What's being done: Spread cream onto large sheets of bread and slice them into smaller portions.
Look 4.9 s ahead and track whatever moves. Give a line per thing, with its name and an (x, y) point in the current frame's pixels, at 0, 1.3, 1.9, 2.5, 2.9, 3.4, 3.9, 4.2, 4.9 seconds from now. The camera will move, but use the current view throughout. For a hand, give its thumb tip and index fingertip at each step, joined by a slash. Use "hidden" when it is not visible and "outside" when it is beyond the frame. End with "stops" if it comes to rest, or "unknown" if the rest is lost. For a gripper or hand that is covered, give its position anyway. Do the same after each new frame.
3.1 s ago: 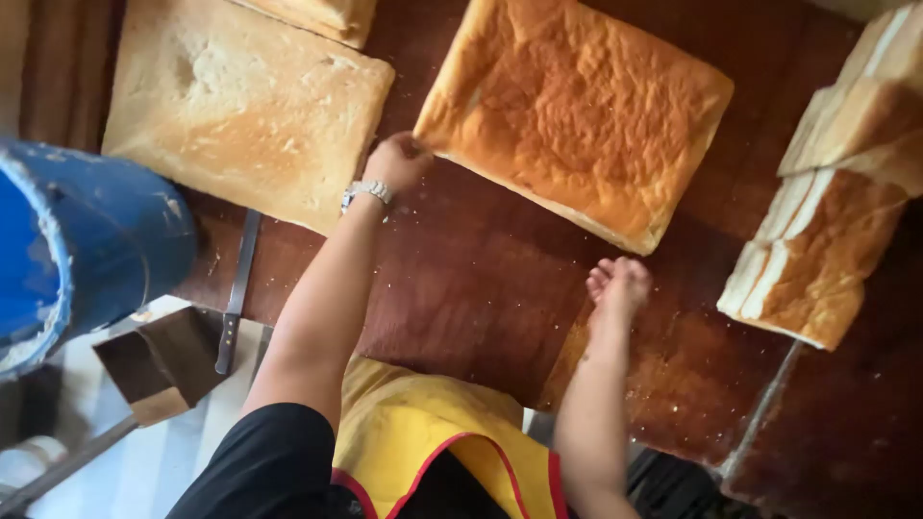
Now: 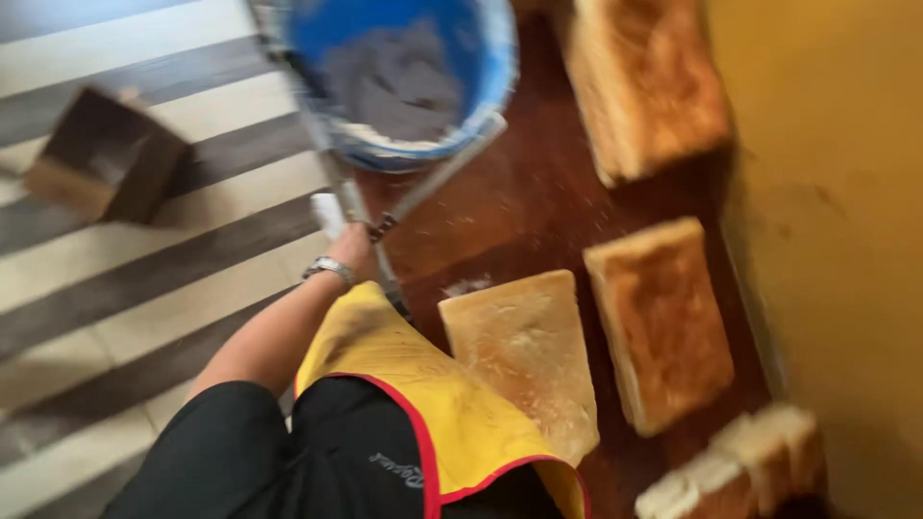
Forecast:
pale bottom bread sheet: (522, 360) (622, 378) (616, 349) (609, 321) (558, 330) (539, 308) (528, 315) (531, 317) (527, 333)
golden-crusted top bread sheet: hidden (595, 398) (545, 331) (759, 301) (725, 303) stops
blue bucket of cream: (397, 72) (397, 72) (397, 72) (397, 72) (397, 72) (397, 72) (397, 72) (397, 72) (471, 101)
metal icing spatula with dark handle: (306, 75) (306, 75) (306, 75) (306, 75) (306, 75) (306, 75) (306, 75) (306, 75) (422, 108)
long bread knife with dark handle: (433, 182) (490, 130) stops
left hand: (373, 247)/(370, 237) (601, 237)/(587, 270) (487, 279)/(484, 259) (721, 202)/(710, 204) (508, 310)/(532, 293) (495, 306)/(518, 281) (479, 264)/(476, 249) (488, 268)/(493, 251) (401, 103)/(396, 95)
right hand: (544, 517)/(566, 488) outside/(670, 511) (523, 426)/(530, 432) (785, 445)/(768, 425) (537, 378)/(577, 394) (522, 345)/(557, 341) (551, 390)/(554, 389) (553, 396)/(553, 407) (584, 122)/(572, 114)

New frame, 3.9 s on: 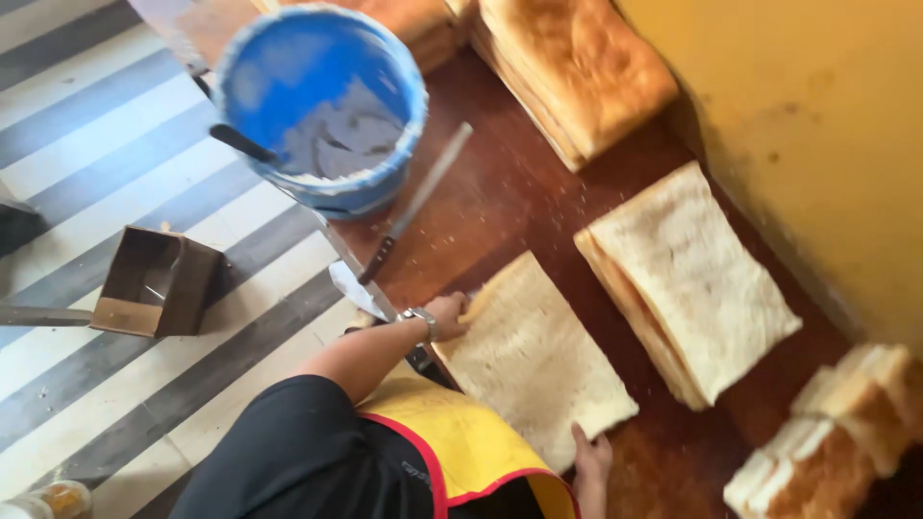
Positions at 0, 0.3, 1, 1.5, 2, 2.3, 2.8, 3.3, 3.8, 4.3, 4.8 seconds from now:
blue bucket of cream: (323, 110) (323, 110) (397, 183) (370, 216) (393, 251) (394, 262) (373, 240) (369, 231) (420, 163) (435, 127) (435, 127)
metal icing spatula with dark handle: (263, 153) (263, 153) (338, 188) (380, 270) (372, 227) (388, 260) (342, 277) (415, 272) (389, 210) (516, 301) (506, 338)
left hand: (467, 323)/(461, 309) (472, 328)/(473, 310) (325, 230)/(320, 223) (348, 271)/(347, 279) (331, 239)/(331, 234) (370, 265)/(371, 258) (325, 304)/(318, 312) (382, 297)/(375, 310) (315, 262)/(319, 278) (411, 314)/(438, 293) (416, 334)/(447, 325)
right hand: (577, 425)/(582, 422) (582, 430)/(587, 440) (504, 182)/(493, 177) (448, 213)/(447, 189) (461, 233)/(453, 211) (470, 247)/(460, 224) (454, 244)/(452, 219) (440, 234)/(447, 212) (492, 199)/(503, 177) (457, 321)/(462, 324) (486, 410)/(531, 391)

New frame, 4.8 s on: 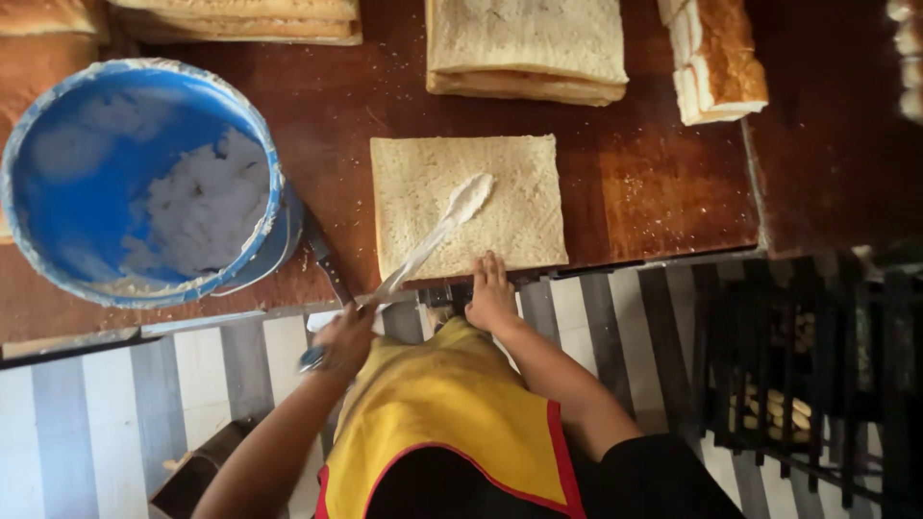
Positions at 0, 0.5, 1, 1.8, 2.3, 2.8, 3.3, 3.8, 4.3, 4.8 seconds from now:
blue bucket of cream: (147, 183) (147, 183) (147, 183) (177, 285) (202, 309) (239, 293) (241, 274) (255, 151) (154, 169) (154, 169)
metal icing spatula with dark handle: (423, 252) (455, 260) (335, 361) (82, 332) (195, 363) (318, 377) (328, 382) (264, 276) (432, 213) (430, 250)
left hand: (366, 330)/(376, 298) (402, 305)/(406, 310) (281, 434)/(293, 437) (49, 452)/(47, 435) (210, 439)/(198, 439) (321, 415)/(329, 429) (325, 445)/(349, 440) (234, 442)/(262, 406) (388, 298)/(386, 265) (399, 348)/(401, 309)
right hand: (471, 306)/(481, 258) (479, 297)/(478, 271) (448, 274)/(443, 261) (251, 259)/(228, 233) (270, 296)/(267, 272) (290, 313)/(300, 291) (292, 270)/(298, 256) (347, 169)/(326, 149) (451, 347)/(454, 343) (550, 339)/(550, 335)

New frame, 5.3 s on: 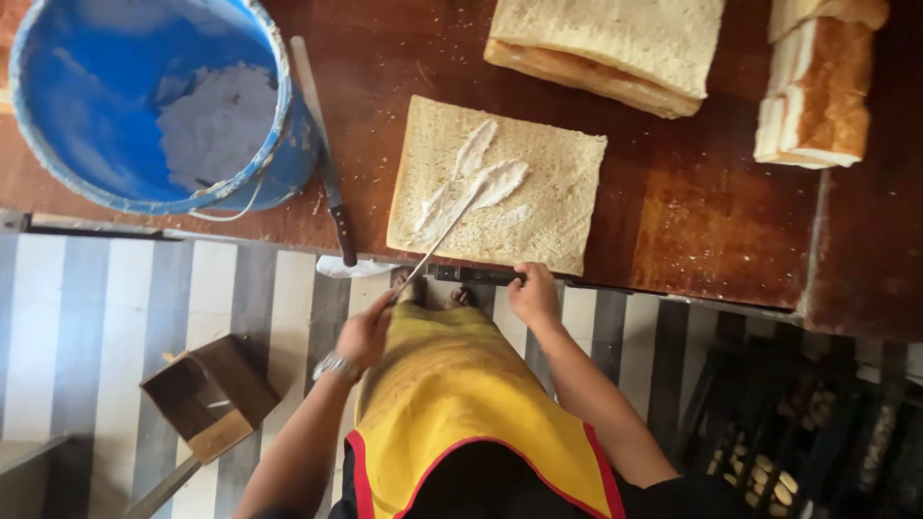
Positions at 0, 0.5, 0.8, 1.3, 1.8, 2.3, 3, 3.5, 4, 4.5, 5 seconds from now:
metal icing spatula with dark handle: (440, 241) (400, 271) (391, 244) (473, 189) (484, 209) (529, 182) (502, 220) (532, 285) (473, 207) (402, 168) (345, 143)
left hand: (388, 310)/(392, 293) (335, 319)/(340, 315) (334, 317)/(335, 296) (457, 257)/(457, 243) (479, 280)/(474, 261) (518, 244)/(515, 235) (474, 281)/(472, 265) (473, 314)/(479, 301) (432, 273)/(432, 238) (357, 218)/(365, 194) (330, 224)/(326, 195)
right hand: (516, 278)/(518, 270) (503, 290)/(527, 246) (504, 288)/(527, 245) (574, 265)/(584, 248) (590, 269)/(630, 243) (599, 271)/(620, 245) (594, 349)/(592, 345) (587, 335)/(587, 331) (592, 300)/(593, 291) (563, 271)/(591, 242) (560, 277)/(591, 247)

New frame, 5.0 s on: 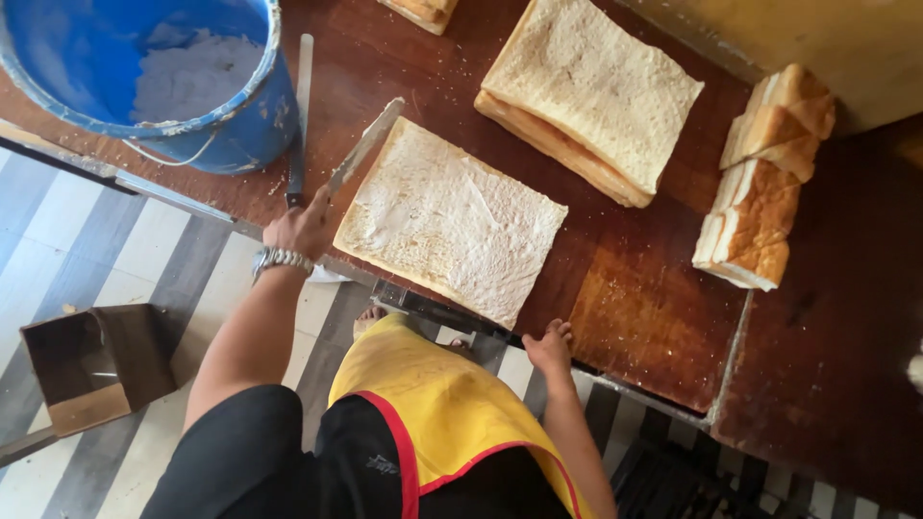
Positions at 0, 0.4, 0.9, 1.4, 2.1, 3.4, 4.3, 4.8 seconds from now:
metal icing spatula with dark handle: (361, 150) (378, 211) (410, 259) (402, 261) (463, 292) (415, 246) (423, 245) (470, 239)
left hand: (322, 218)/(328, 191) (309, 262)/(328, 238) (345, 303)/(357, 279) (366, 321)/(369, 306) (401, 313)/(412, 300) (378, 309)/(381, 291) (403, 315)/(404, 299) (440, 300)/(444, 288)

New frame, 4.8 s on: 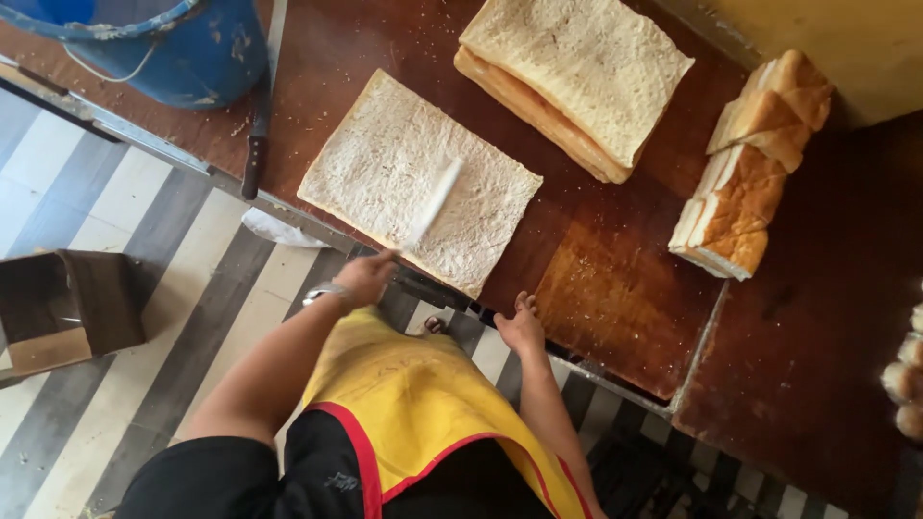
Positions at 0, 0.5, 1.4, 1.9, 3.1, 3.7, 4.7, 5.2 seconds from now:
golden-crusted top bread sheet: (580, 69) (580, 69) (580, 69) (580, 69) (521, 116) (567, 130) (460, 197) (433, 204)
metal icing spatula with dark handle: (431, 211) (402, 163) (290, 58) outside hidden hidden (133, 40) (133, 40)
left hand: (394, 271)/(401, 260) (348, 220)/(358, 204) (217, 135)/(211, 101) outside (549, 120)/(551, 103) (494, 71)/(485, 50) (357, 188)/(344, 186) (342, 211)/(338, 189)
right hand: (495, 314)/(525, 289) (493, 313)/(526, 290) (489, 311)/(527, 297) (489, 312)/(533, 309) (513, 128)/(538, 128) (628, 146)/(618, 150) (511, 289)/(506, 284) (512, 300)/(505, 291)

